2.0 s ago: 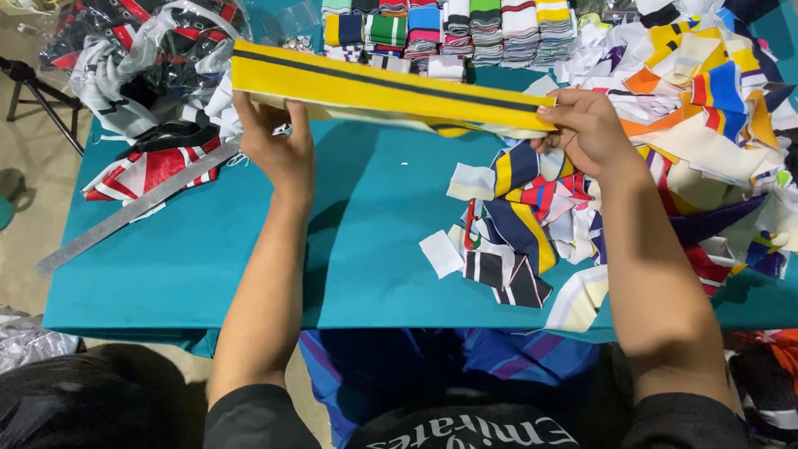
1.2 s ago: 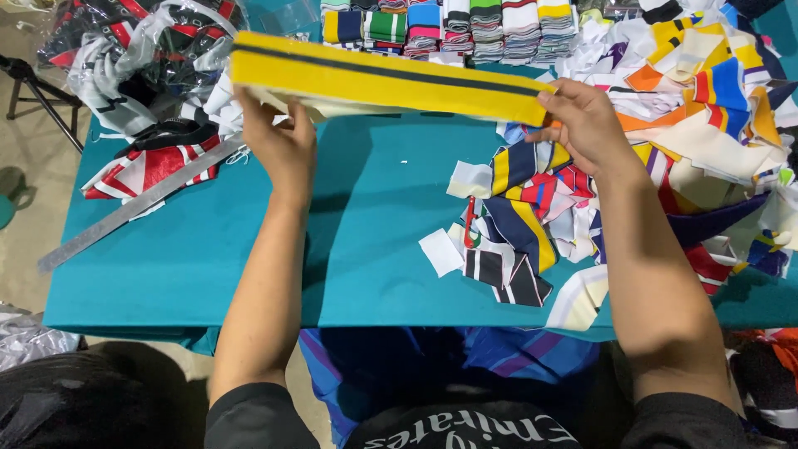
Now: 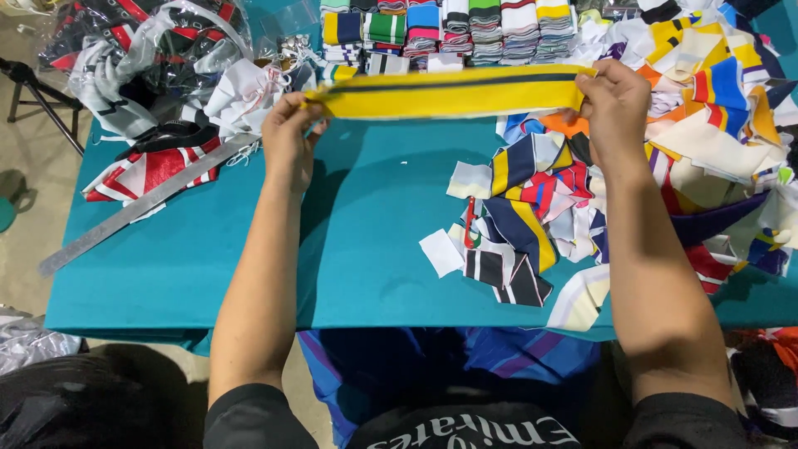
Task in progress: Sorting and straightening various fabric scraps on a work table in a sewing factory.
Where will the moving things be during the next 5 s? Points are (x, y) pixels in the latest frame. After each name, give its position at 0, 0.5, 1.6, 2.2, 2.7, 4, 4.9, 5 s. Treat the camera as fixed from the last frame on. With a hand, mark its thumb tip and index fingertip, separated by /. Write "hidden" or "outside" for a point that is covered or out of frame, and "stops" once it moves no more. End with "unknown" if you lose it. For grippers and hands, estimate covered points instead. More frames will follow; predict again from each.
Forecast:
yellow fabric strip with black stripe: (446, 95) (436, 131) (400, 132) (416, 144) (417, 147) (430, 130) (428, 128) (424, 135)
left hand: (320, 110)/(312, 105) (426, 100)/(438, 105) (306, 88)/(322, 90) (296, 92)/(307, 93) (295, 96)/(305, 90) (296, 97)/(305, 94) (293, 97)/(302, 95) (289, 97)/(300, 97)
right hand: (578, 71)/(579, 78) (460, 148)/(447, 81) (472, 159)/(452, 154) (491, 169)/(502, 180) (497, 174)/(489, 164) (543, 143)/(547, 127) (548, 142)/(544, 143) (552, 149)/(547, 139)

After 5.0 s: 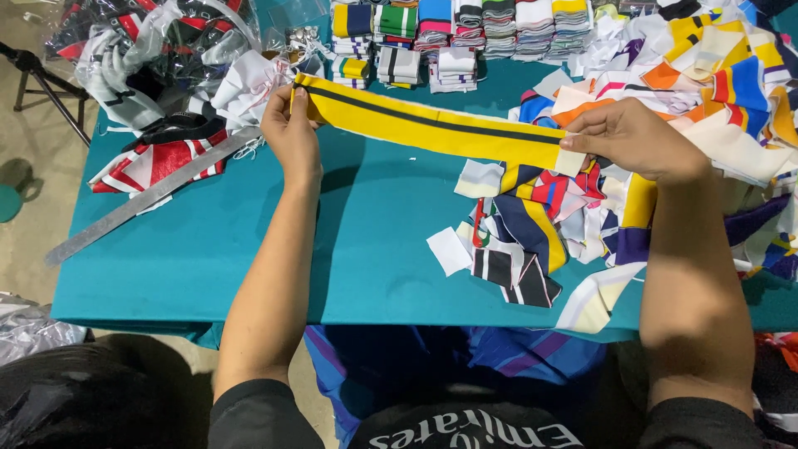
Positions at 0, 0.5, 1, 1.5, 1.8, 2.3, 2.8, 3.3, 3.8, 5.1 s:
left hand: (296, 89)/(308, 89) (306, 91)/(315, 89) (321, 94)/(330, 93) (321, 95)/(330, 94) (320, 95)/(329, 92) (316, 94)/(325, 91) stops
right hand: (564, 146)/(558, 136) (559, 122)/(552, 126) (552, 120)/(545, 117) (557, 118)/(540, 115) (540, 124)/(540, 119) (543, 130)/(547, 117) (551, 127)/(549, 115) (550, 135)/(546, 119) (550, 148)/(552, 131) (547, 161)/(546, 151)

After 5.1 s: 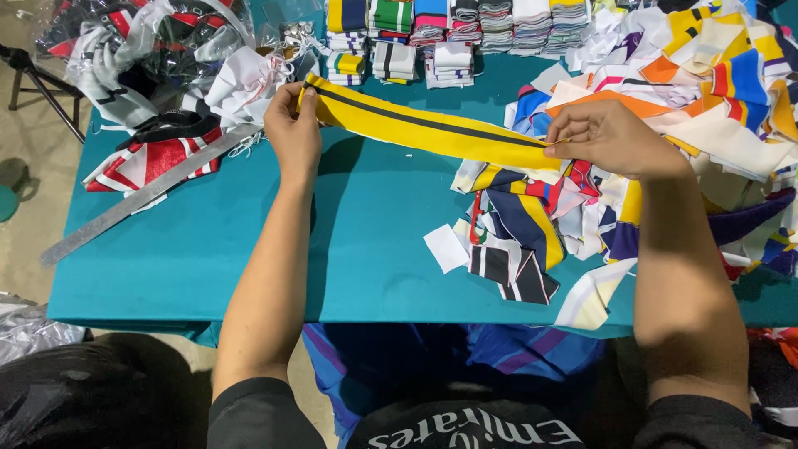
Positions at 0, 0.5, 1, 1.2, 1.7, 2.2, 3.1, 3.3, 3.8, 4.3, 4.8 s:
left hand: (306, 88)/(315, 86) (304, 88)/(313, 86) (303, 85)/(313, 83) (304, 86)/(313, 83) (303, 85)/(312, 82) (299, 87)/(307, 90) (334, 91)/(326, 95) (382, 113)/(376, 113) (409, 129)/(410, 121) (403, 118)/(407, 113) (434, 136)/(440, 131)
right hand: (546, 156)/(545, 146) (547, 168)/(546, 160) (550, 156)/(543, 137) (552, 156)/(550, 139) (553, 157)/(541, 153) (548, 156)/(539, 124) (505, 101)/(502, 93) (454, 109)/(460, 97) (412, 120)/(420, 113) (437, 130)/(432, 149) (450, 157)/(427, 117)

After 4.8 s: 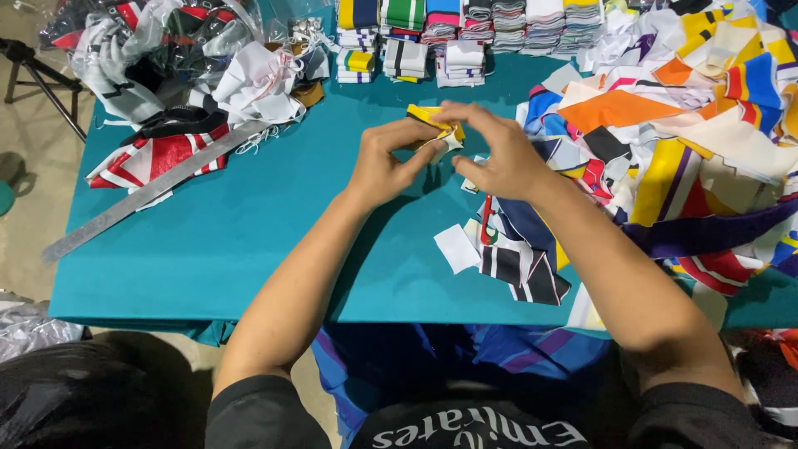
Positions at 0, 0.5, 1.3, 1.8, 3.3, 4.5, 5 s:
yellow fabric strip with black stripe: (439, 127) (448, 160) (452, 157) (452, 159) (438, 148) (447, 159) (446, 160)
left hand: (442, 136)/(449, 131) (432, 140)/(433, 122) (445, 150)/(443, 122) (441, 146)/(443, 123) (429, 136)/(435, 130) (433, 146)/(432, 144) (433, 146)/(437, 138)
right hand: (458, 157)/(436, 117) (442, 147)/(445, 156) (454, 137)/(442, 134) (451, 137)/(440, 138) (444, 136)/(444, 141) (445, 152)/(439, 141) (450, 147)/(443, 138)

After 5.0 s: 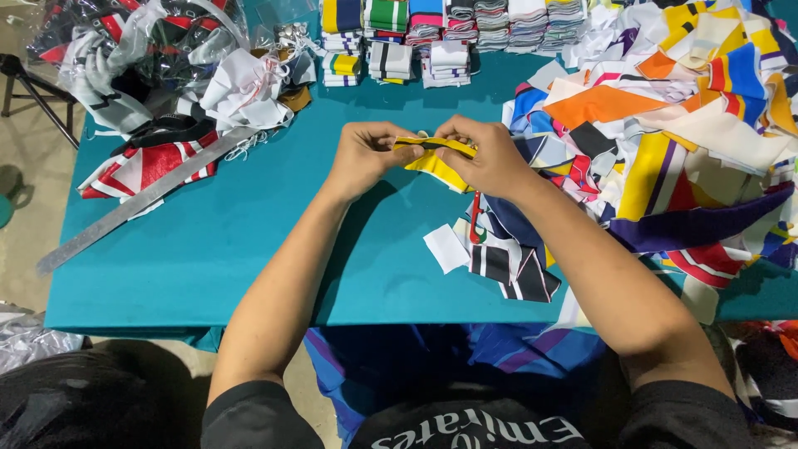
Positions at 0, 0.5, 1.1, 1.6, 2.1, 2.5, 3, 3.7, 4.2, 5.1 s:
yellow fabric strip with black stripe: (436, 158) (435, 159) (442, 163) (442, 164) (442, 166) (442, 166) (440, 167) (425, 141) stops
left hand: (423, 145)/(426, 137) (418, 145)/(422, 137) (424, 149)/(427, 136) (419, 147)/(432, 141) (427, 157)/(430, 152) (427, 155)/(427, 150) (427, 151)/(429, 144) (394, 124)/(397, 119) (404, 131)/(401, 110) (389, 109)/(394, 114)
right hand: (440, 146)/(433, 137) (440, 157)/(432, 142) (442, 138)/(434, 140) (445, 141)/(437, 139) (450, 135)/(441, 130) (445, 139)/(431, 135) (442, 141)/(432, 138) (448, 149)/(440, 136) (463, 140)/(455, 134) (460, 139)/(452, 135)

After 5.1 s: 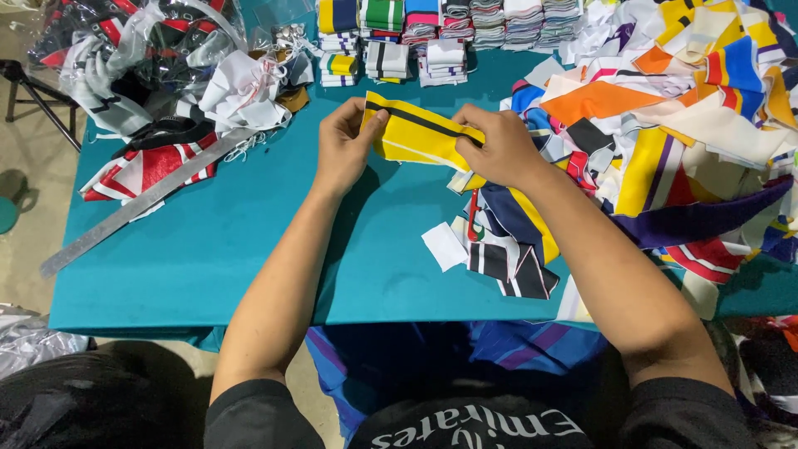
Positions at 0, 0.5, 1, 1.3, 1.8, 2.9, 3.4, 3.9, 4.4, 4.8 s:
left hand: (386, 108)/(391, 114) (402, 126)/(401, 124) (401, 139)/(406, 127) (400, 142)/(414, 126) (392, 142)/(402, 134) (383, 132)/(394, 126) (378, 132)/(393, 123) (391, 137)/(403, 129) (387, 126)/(404, 118) (364, 119)/(379, 112)
right hand: (458, 137)/(450, 133) (466, 124)/(455, 122) (469, 122)/(457, 121) (466, 126)/(455, 125) (464, 130)/(457, 129) (469, 139)/(455, 108) (474, 129)/(462, 123) (452, 150)/(431, 105) (459, 131)/(454, 125) (467, 126)/(462, 113)

